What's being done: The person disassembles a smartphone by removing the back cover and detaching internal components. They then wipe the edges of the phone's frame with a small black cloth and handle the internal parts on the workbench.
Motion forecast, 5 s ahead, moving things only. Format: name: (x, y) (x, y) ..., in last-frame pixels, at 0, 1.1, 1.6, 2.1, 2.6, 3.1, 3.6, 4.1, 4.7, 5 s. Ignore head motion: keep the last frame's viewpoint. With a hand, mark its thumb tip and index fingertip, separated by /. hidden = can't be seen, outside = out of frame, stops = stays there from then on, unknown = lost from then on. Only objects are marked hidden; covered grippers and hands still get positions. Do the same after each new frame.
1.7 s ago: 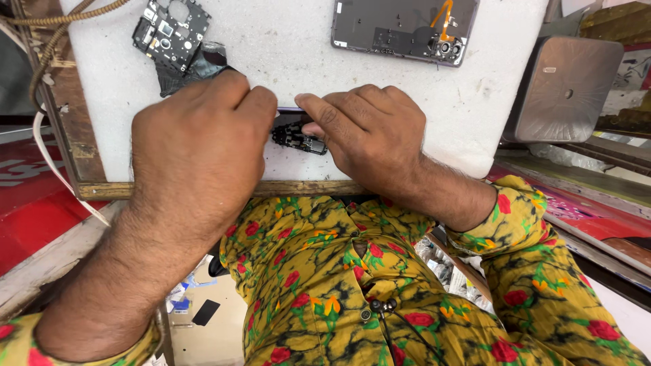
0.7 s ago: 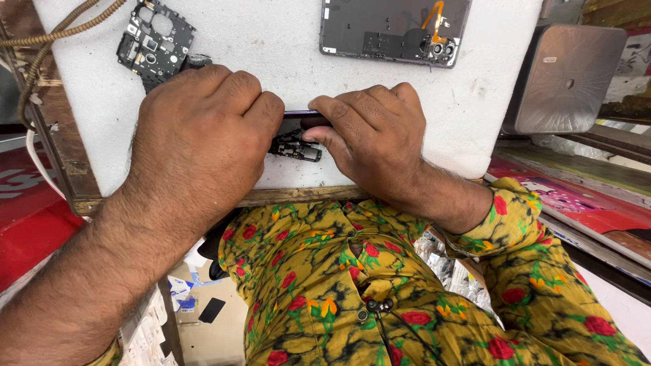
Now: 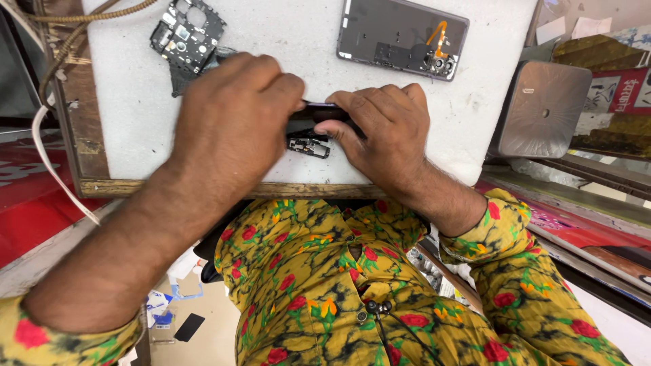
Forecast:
purple smartphone body with screen: (310, 112) (331, 114) (320, 118) (343, 120) (318, 127) (345, 118) (356, 117) (304, 119) stops
thin black pry card with yellow lettering: hidden hidden hidden hidden hidden hidden hidden hidden (279, 116) (253, 114)
left hand: (288, 104)/(293, 97) (323, 106)/(328, 102) (296, 125)/(315, 110) (320, 127)/(339, 111) (359, 135)/(374, 109) (332, 119)/(357, 98) (345, 116)/(369, 95) (373, 125)/(389, 104) (259, 114)/(271, 105) (237, 112)/(235, 107)
right hand: (316, 130)/(337, 99) (322, 130)/(339, 101) (343, 129)/(362, 108) (344, 130)/(360, 111) (366, 124)/(366, 108) (352, 125)/(364, 106) (359, 123)/(370, 105) (367, 125)/(376, 107) (346, 124)/(362, 108) (351, 122)/(364, 110)

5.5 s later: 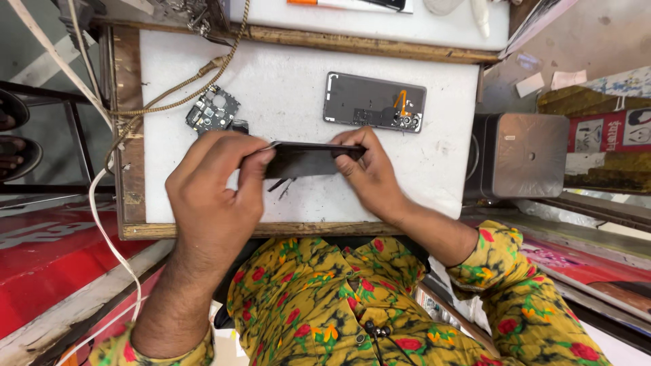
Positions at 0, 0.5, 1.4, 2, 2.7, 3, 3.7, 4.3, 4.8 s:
purple smartphone body with screen: (301, 159) (368, 128) (361, 134) (354, 150) (354, 152) (356, 155) (356, 159) (350, 153) (313, 154)
thin black pry card with yellow lettering: (271, 146) (372, 123) (365, 78) (336, 174) (348, 178) (352, 181) (358, 186) hidden hidden
left hand: (264, 150)/(261, 143) (350, 131)/(363, 119) (340, 102)/(354, 69) (324, 181)/(321, 164) (334, 202)/(342, 175) (343, 204)/(348, 190) (348, 208)/(352, 194) (357, 196)/(358, 169) (279, 163)/(287, 147)
right hand: (333, 155)/(343, 144) (315, 163)/(366, 134) (320, 152)/(380, 127) (335, 173)/(382, 140) (332, 171)/(382, 143) (388, 165)/(407, 145) (410, 154)/(410, 148) (394, 151)/(395, 145) (322, 178)/(323, 130)

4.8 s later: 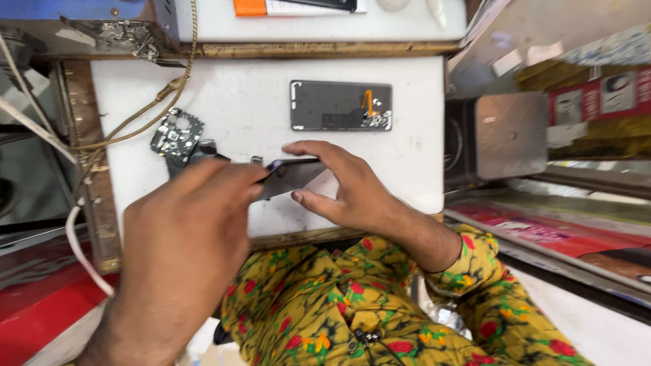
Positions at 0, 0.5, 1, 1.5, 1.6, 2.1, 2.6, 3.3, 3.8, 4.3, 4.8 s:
purple smartphone body with screen: (289, 175) (254, 197) (276, 200) (272, 199) (276, 196) (285, 191) (307, 193) (284, 201) (287, 197) (304, 171) (351, 175)
left hand: (250, 192)/(257, 175) (201, 217)/(210, 206) (228, 206)/(231, 201) (230, 219)/(237, 215) (239, 213)/(238, 215) (263, 203)/(270, 190) (286, 203)/(294, 186) (330, 195)/(333, 175) (249, 213)/(258, 195) (278, 199)/(276, 185) (324, 208)/(326, 195)
right hand: (301, 197)/(297, 151) (288, 194)/(282, 183) (318, 191)/(310, 183) (314, 197)/(302, 184) (314, 193)/(303, 182) (307, 193)/(299, 181) (316, 198)/(309, 182) (326, 193)/(328, 179) (316, 192)/(324, 178) (317, 205)/(349, 163) (318, 206)/(376, 162)

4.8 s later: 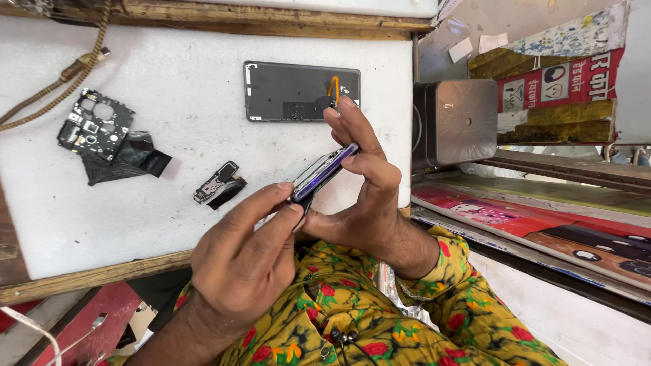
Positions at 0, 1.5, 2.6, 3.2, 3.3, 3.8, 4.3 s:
purple smartphone body with screen: (320, 176) (335, 191) (338, 195) (338, 193) (338, 191) (333, 193) (302, 200)
thin black pry card with yellow lettering: (301, 215) (312, 227) (307, 212) (305, 215) (299, 220) (305, 222) (166, 108)
left hand: (291, 214)/(293, 201) (292, 237)/(294, 226) (291, 225)/(290, 209) (277, 229)/(276, 216) (274, 237)/(271, 224) (278, 233)/(280, 238) (283, 227)/(254, 160)
right hand: (283, 210)/(348, 161) (393, 188)/(387, 180) (397, 188)/(383, 196) (339, 226)/(383, 192) (342, 226)/(384, 192) (340, 227)/(370, 191) (329, 278)/(326, 277)

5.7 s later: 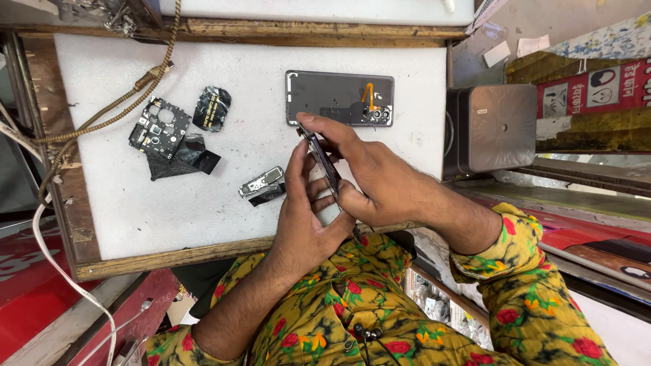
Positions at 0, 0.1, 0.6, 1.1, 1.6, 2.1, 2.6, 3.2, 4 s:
purple smartphone body with screen: (325, 168) (328, 168) (334, 175) (335, 175) (335, 177) (335, 177) (344, 176) (339, 178) (338, 183)
left hand: (354, 210)/(304, 142) (356, 211)/(309, 143) (357, 211)/(311, 142) (357, 211)/(314, 144) (354, 211)/(311, 143) (353, 210)/(309, 142) (364, 209)/(312, 138) (369, 203)/(303, 118) (358, 204)/(310, 122)
right hand: (352, 185)/(316, 116) (348, 181)/(319, 121) (344, 169)/(314, 118) (339, 161)/(314, 124) (339, 162)/(314, 124) (340, 161)/(312, 124) (349, 150)/(330, 119) (351, 151)/(334, 127) (340, 155)/(322, 129)

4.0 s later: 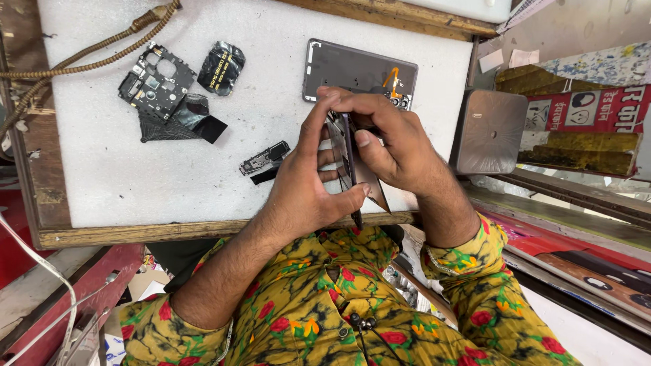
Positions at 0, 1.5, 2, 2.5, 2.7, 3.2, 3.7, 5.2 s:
purple smartphone body with screen: (350, 165) (344, 160) (374, 157) (361, 154) (365, 157) (358, 169) (373, 198) (374, 200)
clear spray bottle: hidden hidden hidden outside (208, 71) (241, 223) (280, 209) (287, 190)
left hand: (365, 190)/(326, 94) (361, 194)/(326, 111) (337, 78)/(329, 6) outside (256, 125)/outside (252, 239)/(223, 162) (309, 222)/(284, 161) (301, 184)/(323, 161)
right hand: (359, 134)/(341, 103) (345, 174)/(344, 122) (365, 160)/(365, 116) (341, 151)/(332, 115) (338, 155)/(332, 116) (334, 162)/(329, 124) (346, 193)/(344, 148) (344, 196)/(348, 146)

